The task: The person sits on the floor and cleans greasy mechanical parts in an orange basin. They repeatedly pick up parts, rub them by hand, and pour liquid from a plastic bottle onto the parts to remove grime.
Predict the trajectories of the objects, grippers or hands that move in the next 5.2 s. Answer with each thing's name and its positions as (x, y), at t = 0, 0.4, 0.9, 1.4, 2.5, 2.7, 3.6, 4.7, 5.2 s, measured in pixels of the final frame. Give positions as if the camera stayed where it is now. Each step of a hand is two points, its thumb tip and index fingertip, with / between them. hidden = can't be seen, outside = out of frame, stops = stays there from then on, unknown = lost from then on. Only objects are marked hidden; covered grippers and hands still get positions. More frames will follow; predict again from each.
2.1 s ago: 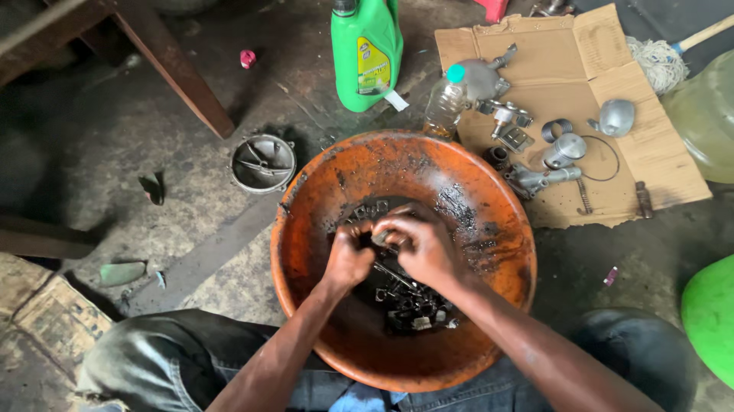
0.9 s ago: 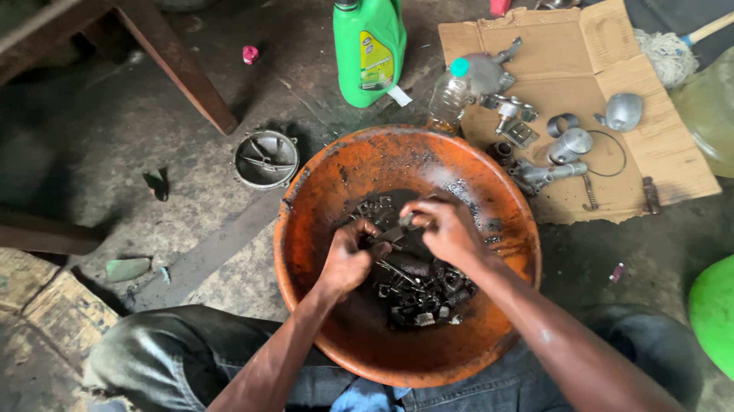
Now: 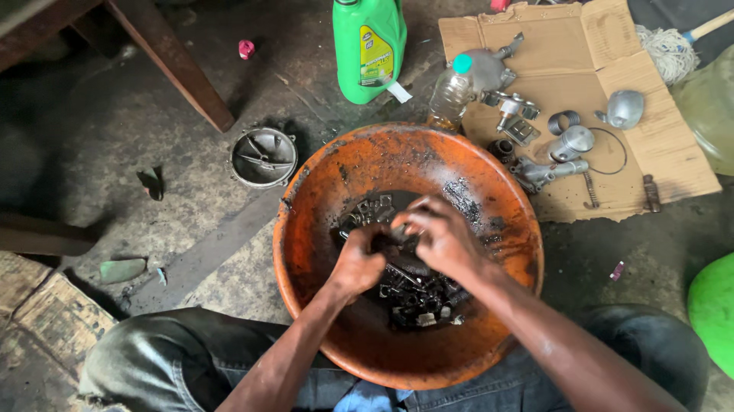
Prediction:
small grey scrubbing brush: (403, 228) (426, 213) (424, 212) (415, 213) (405, 209) (387, 224) (414, 211) (392, 224) (437, 209)
metal shaft with lever arm: (381, 240) (389, 235) (394, 234) (372, 220) (392, 252) (392, 259) (386, 255) (377, 232) (379, 250)
left hand: (389, 253)/(397, 238) (390, 249)/(392, 238) (392, 253)/(395, 233) (390, 272)/(398, 244) (368, 214)/(375, 229) (368, 220)/(379, 233) (350, 214)/(376, 222) (361, 212)/(381, 233) (362, 211)/(384, 223)
right hand: (422, 235)/(396, 229) (443, 215)/(426, 204) (432, 215)/(439, 201) (410, 215)/(418, 216) (403, 225)/(395, 199) (407, 229)/(386, 211) (415, 228)/(416, 209) (394, 223)/(404, 215) (431, 209)/(443, 189)

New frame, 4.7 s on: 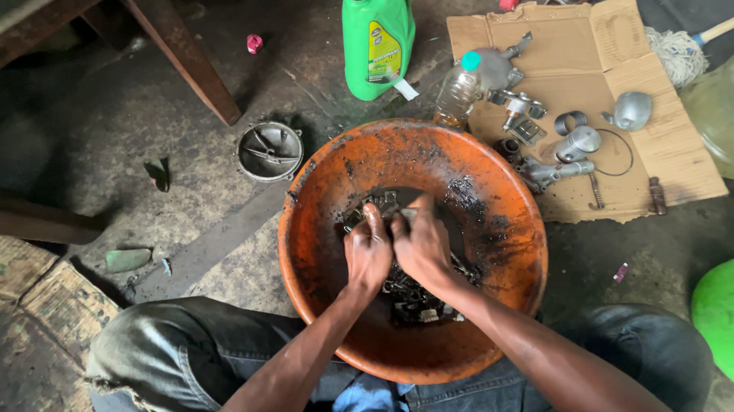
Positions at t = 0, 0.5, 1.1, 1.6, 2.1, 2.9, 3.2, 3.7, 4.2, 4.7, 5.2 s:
small grey scrubbing brush: (399, 217) (444, 204) (391, 238) (394, 237) (397, 229) (430, 227) (403, 213) (378, 269) (375, 249) (435, 225) (393, 216)
metal shaft with lever arm: (384, 225) (385, 243) (398, 263) (397, 261) (398, 264) (373, 254) (357, 250) (364, 244) (366, 234) (391, 225) (377, 218)
left hand: (369, 204)/(387, 227) (370, 204)/(392, 216) (380, 223)/(398, 229) (376, 223)/(393, 230) (379, 220)/(395, 227) (368, 213)/(383, 223) (349, 207)/(365, 212) (361, 205)/(372, 216) (353, 202)/(364, 206) (366, 202)/(365, 191) (357, 198)/(363, 192)
right hand: (401, 216)/(411, 209) (438, 204)/(450, 184) (407, 246)/(387, 235) (421, 236)/(394, 225) (422, 236)/(398, 215) (439, 233)/(430, 215) (411, 224)/(418, 212) (397, 260)/(384, 253) (410, 246)/(384, 237) (447, 234)/(442, 218) (402, 228)/(412, 235)

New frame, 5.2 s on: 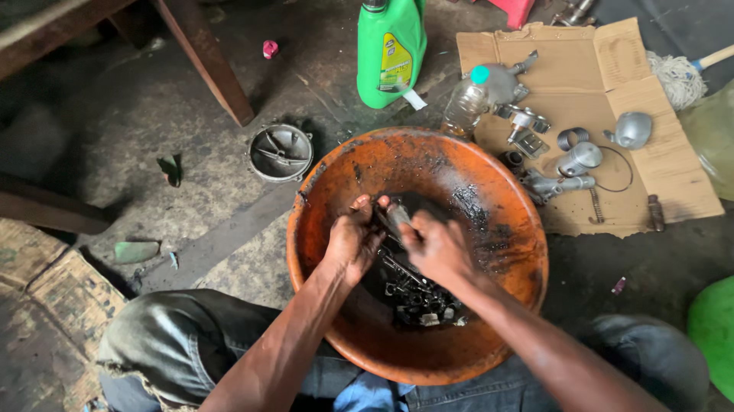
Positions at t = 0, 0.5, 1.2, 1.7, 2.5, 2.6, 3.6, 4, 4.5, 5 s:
clear plastic bottle with teal cap: (466, 104) (466, 104) (466, 104) (466, 104) (466, 104) (466, 104) (398, 119) (420, 97) (519, 175) (579, 188)
small grey scrubbing brush: (399, 219) (401, 243) (401, 252) (438, 236) stops
metal shaft with lever arm: (383, 221) (384, 221) (375, 216) (367, 221) (370, 239) (370, 238) (362, 207) (362, 194) (398, 244) (413, 245)
left hand: (364, 201)/(371, 195) (371, 197)/(381, 199) (354, 186)/(360, 187) (348, 185)/(384, 191) (374, 198)/(380, 208) (378, 199)/(382, 203) (386, 185)/(388, 183) (377, 154)/(383, 159) (403, 208)/(403, 212) (420, 225)/(432, 228)
right hand: (407, 231)/(417, 238) (406, 243)/(417, 247) (415, 254)/(422, 255) (461, 200)/(453, 199) (461, 74)/(450, 99) (414, 92)/(420, 102) (395, 137)/(400, 120) (418, 115)/(423, 79) (525, 160)/(508, 148) (537, 197)/(531, 179)

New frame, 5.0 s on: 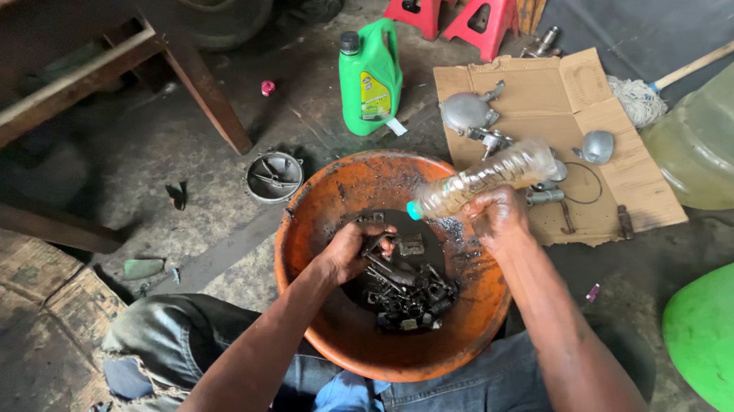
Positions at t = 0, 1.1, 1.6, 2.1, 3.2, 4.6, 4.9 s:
clear plastic bottle with teal cap: (484, 182) (483, 178) (481, 179) (462, 183) (468, 183) (479, 180) (484, 179)
metal shaft with lever arm: (376, 245) (390, 234) (390, 241) (376, 245) (374, 229) (386, 233) (389, 233)
left hand: (382, 227)/(393, 230) (387, 219)/(406, 211) (375, 209)/(389, 206) (375, 214)/(387, 208) (373, 210)/(374, 207) (371, 201)/(397, 215) (373, 197)/(399, 216)
right hand: (477, 198)/(473, 183) (472, 198)/(470, 177) (469, 196)/(476, 161) (456, 203)/(459, 166) (453, 212)/(460, 173) (461, 208)/(474, 168) (467, 207)/(480, 165)

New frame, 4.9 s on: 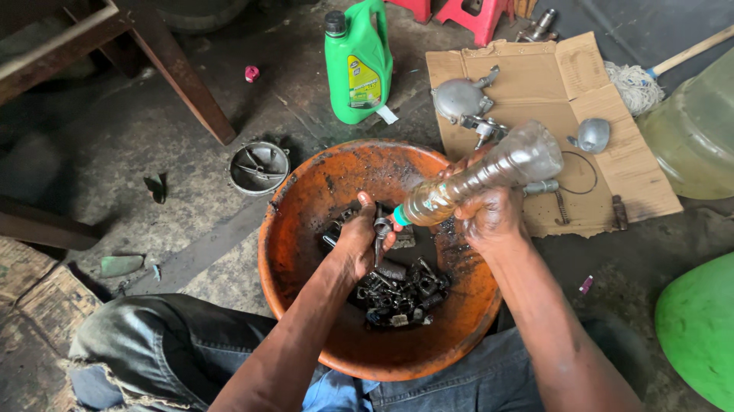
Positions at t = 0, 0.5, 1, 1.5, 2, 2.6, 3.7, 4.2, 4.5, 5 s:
clear plastic bottle with teal cap: (482, 177) (469, 154) (575, 197) (554, 247) stops
small grey scrubbing brush: (404, 239) (404, 239) (404, 239) (404, 239) (404, 239) hidden (411, 232) (403, 239) (414, 226) (414, 234)
metal shaft with lever arm: (381, 232) (393, 204) (371, 209) (379, 209) (412, 195) (525, 142) (519, 179) stops
left hand: (364, 194)/(391, 213) (395, 214)/(392, 171) (365, 223)/(367, 173) (373, 219)/(379, 168) (410, 203)/(418, 175) (535, 153)/(522, 135) (361, 246)/(368, 234) (377, 293)/(381, 275) (384, 302)/(383, 281) (363, 261)/(361, 247)
right hand: (462, 206)/(477, 161) (484, 158)/(479, 160) (588, 176)/(565, 191) (566, 217)/(574, 240) (627, 192)/(631, 200) (605, 177)/(608, 178) (426, 240)/(422, 217) (414, 251)/(400, 223) (418, 237)/(406, 219) (410, 240)/(410, 220)

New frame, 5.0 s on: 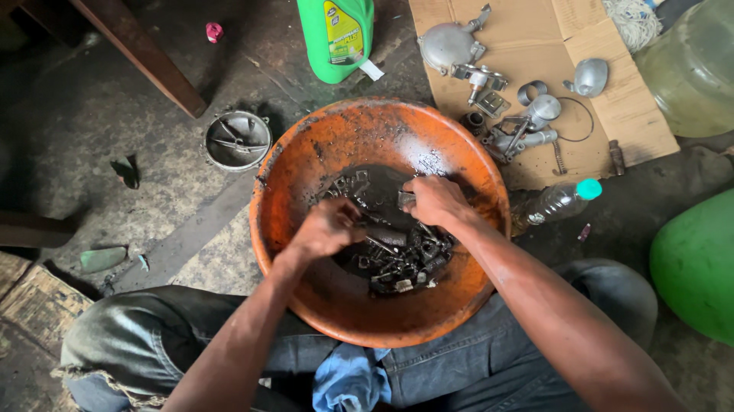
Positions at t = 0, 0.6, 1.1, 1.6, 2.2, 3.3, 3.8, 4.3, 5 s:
small grey scrubbing brush: (407, 200) (406, 198) (405, 199) (364, 184) (360, 196) (370, 192) (406, 183) (373, 204) (346, 233)
thin dark metal rod: hidden hidden (355, 226) (355, 223) (354, 224) (350, 221) (348, 218) (352, 214) (345, 203)
left hand: (360, 238)/(356, 222) (372, 279)/(369, 262) (366, 220)/(367, 220) (340, 181)/(356, 185) (343, 193)/(362, 190) (346, 199)/(362, 200) (345, 201)/(365, 195) (354, 216)/(367, 199) (335, 192)/(347, 181)
right hand: (407, 210)/(406, 188) (403, 206)/(405, 184) (408, 210)/(406, 193) (354, 195)/(361, 182) (351, 210)/(342, 196) (367, 193)/(368, 178) (404, 196)/(393, 179) (389, 200)/(365, 189) (362, 228)/(337, 222)

